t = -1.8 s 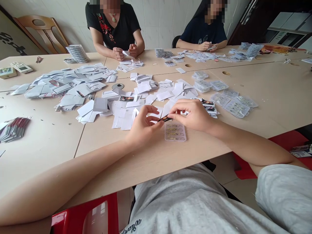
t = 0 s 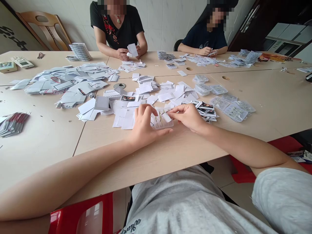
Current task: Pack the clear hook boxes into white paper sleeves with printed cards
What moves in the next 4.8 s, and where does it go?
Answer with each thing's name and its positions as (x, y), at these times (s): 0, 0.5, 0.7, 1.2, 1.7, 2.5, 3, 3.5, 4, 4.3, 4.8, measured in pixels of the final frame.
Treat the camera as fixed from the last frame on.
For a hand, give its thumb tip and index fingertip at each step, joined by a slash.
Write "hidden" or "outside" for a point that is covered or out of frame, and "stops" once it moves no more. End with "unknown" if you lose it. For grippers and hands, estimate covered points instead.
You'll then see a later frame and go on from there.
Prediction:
left hand: (172, 131)/(157, 117) (161, 118)/(155, 122) (158, 116)/(155, 119) (157, 112)/(154, 116) (158, 113)/(154, 119) (157, 114)/(154, 119) (158, 113)/(154, 118) (157, 113)/(154, 118) (157, 113)/(153, 118) (157, 111)/(152, 116) (162, 110)/(160, 117)
right hand: (166, 115)/(167, 116) (166, 114)/(167, 115) (167, 113)/(168, 114) (167, 110)/(172, 113) (168, 110)/(174, 113) (168, 110)/(175, 113) (168, 110)/(175, 114) (169, 110)/(175, 114) (169, 110)/(179, 115) (170, 108)/(184, 114) (168, 110)/(183, 117)

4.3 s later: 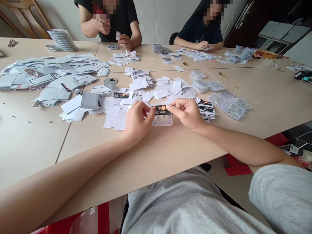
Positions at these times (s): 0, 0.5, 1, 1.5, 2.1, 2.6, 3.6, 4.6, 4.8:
black printed label: (161, 110) (160, 112) (159, 113) (161, 109) (162, 112) (161, 111) (160, 109) (162, 116) (163, 117)
left hand: (154, 109)/(148, 115) (159, 109)/(156, 116) (156, 105)/(157, 117) (157, 107)/(155, 117) (159, 110)/(158, 118) (157, 111)/(155, 118) (160, 121)/(147, 123) (160, 126)/(153, 126) (160, 128)/(153, 128)
right hand: (167, 107)/(183, 113) (166, 109)/(182, 117) (165, 110)/(166, 113) (164, 117)/(161, 113) (165, 120)/(164, 118) (165, 116)/(162, 113) (166, 112)/(163, 97) (172, 111)/(172, 110) (172, 110)/(171, 110)

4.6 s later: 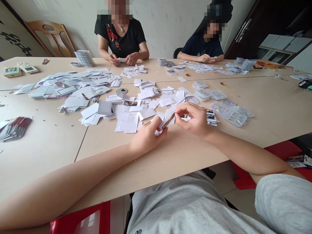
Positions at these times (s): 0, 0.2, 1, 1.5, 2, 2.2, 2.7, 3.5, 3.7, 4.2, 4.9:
clear plastic hook box: (166, 123) (167, 123) (167, 121) (166, 119) (166, 119) (166, 118) stops
black printed label: (167, 122) (168, 122) (168, 119) (166, 117) (166, 117) (165, 116) (163, 113) stops
left hand: (165, 130)/(159, 130) (166, 132)/(159, 132) (164, 130)/(160, 129) (163, 126)/(158, 126) (165, 127)/(159, 127) (165, 126)/(158, 127) (162, 120)/(155, 121) stops
right hand: (177, 117)/(177, 116) (176, 116)/(176, 116) (176, 116)/(176, 116) (176, 114)/(176, 116) (172, 114)/(171, 110) (172, 113)/(170, 111) (173, 109)/(171, 111) (172, 113)/(172, 114) (172, 113)/(172, 115) (173, 117)/(173, 118) (168, 118)/(172, 110)

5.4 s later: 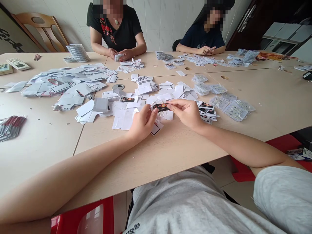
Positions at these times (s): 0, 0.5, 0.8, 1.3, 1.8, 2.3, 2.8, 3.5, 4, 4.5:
clear plastic hook box: (163, 112) (163, 113) (163, 113) (165, 113) (164, 114) (164, 115) (165, 115) (164, 124) (161, 124) (159, 124)
black printed label: (161, 107) (161, 109) (161, 110) (163, 108) (162, 109) (162, 110) (162, 109) (166, 118) (163, 118) (161, 119)
left hand: (158, 110)/(150, 118) (157, 112)/(151, 118) (158, 111)/(150, 118) (160, 111)/(153, 119) (161, 112)/(154, 119) (162, 113)/(156, 119) (159, 111)/(156, 118) (163, 114)/(160, 123) (164, 115)/(155, 121) (157, 110)/(155, 121)
right hand: (168, 107)/(166, 105) (168, 109)/(168, 112) (168, 110)/(169, 113) (171, 105)/(173, 109) (171, 104)/(175, 110) (171, 104)/(178, 111) (170, 104)/(182, 109) (170, 105)/(174, 126) (161, 126)/(163, 125) (164, 115)/(166, 126)

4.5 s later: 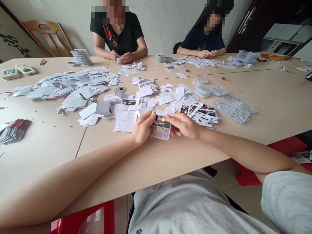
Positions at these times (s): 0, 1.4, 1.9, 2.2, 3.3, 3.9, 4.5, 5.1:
clear plastic hook box: hidden (200, 85) (171, 116) (173, 133) (169, 140) stops
printed label with white backing: (184, 110) (184, 110) (185, 110) (185, 110) (166, 114) (167, 110) (162, 114) (171, 114)
left hand: (158, 112)/(156, 123) (168, 141)/(170, 140) (154, 128)/(159, 118) (168, 144)/(176, 136) (164, 123)/(164, 126) (162, 123)/(158, 126) (163, 128)/(164, 130) (162, 127)/(165, 128)
right hand: (165, 118)/(167, 129) (199, 91)/(202, 86) (174, 130)/(177, 120) (180, 116)/(180, 106) (169, 127)/(165, 110) (167, 122)/(167, 114) (169, 125)/(166, 124) (174, 113)/(171, 108)

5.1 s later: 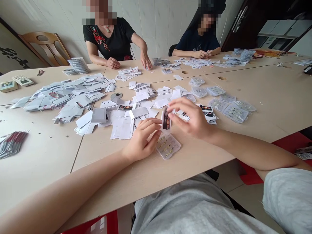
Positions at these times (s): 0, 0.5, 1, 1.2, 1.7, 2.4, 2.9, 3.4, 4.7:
printed label with white backing: (166, 120) (162, 117) (158, 116) (158, 124) (160, 128) (165, 127) (162, 121) (162, 121) (165, 122)
left hand: (159, 133)/(163, 134) (150, 123)/(152, 126) (150, 128)/(151, 123) (159, 130)/(158, 132) (160, 134)/(160, 134) (160, 129)/(155, 131) (151, 122)/(147, 124) (150, 120)/(147, 122) (159, 136)/(163, 136)
right hand: (171, 118)/(167, 113) (173, 111)/(175, 119) (168, 118)/(168, 123) (165, 130)/(163, 132) (163, 135)/(164, 135) (169, 124)/(173, 129) (172, 116)/(175, 121) (173, 116)/(181, 120) (170, 123)/(174, 130)

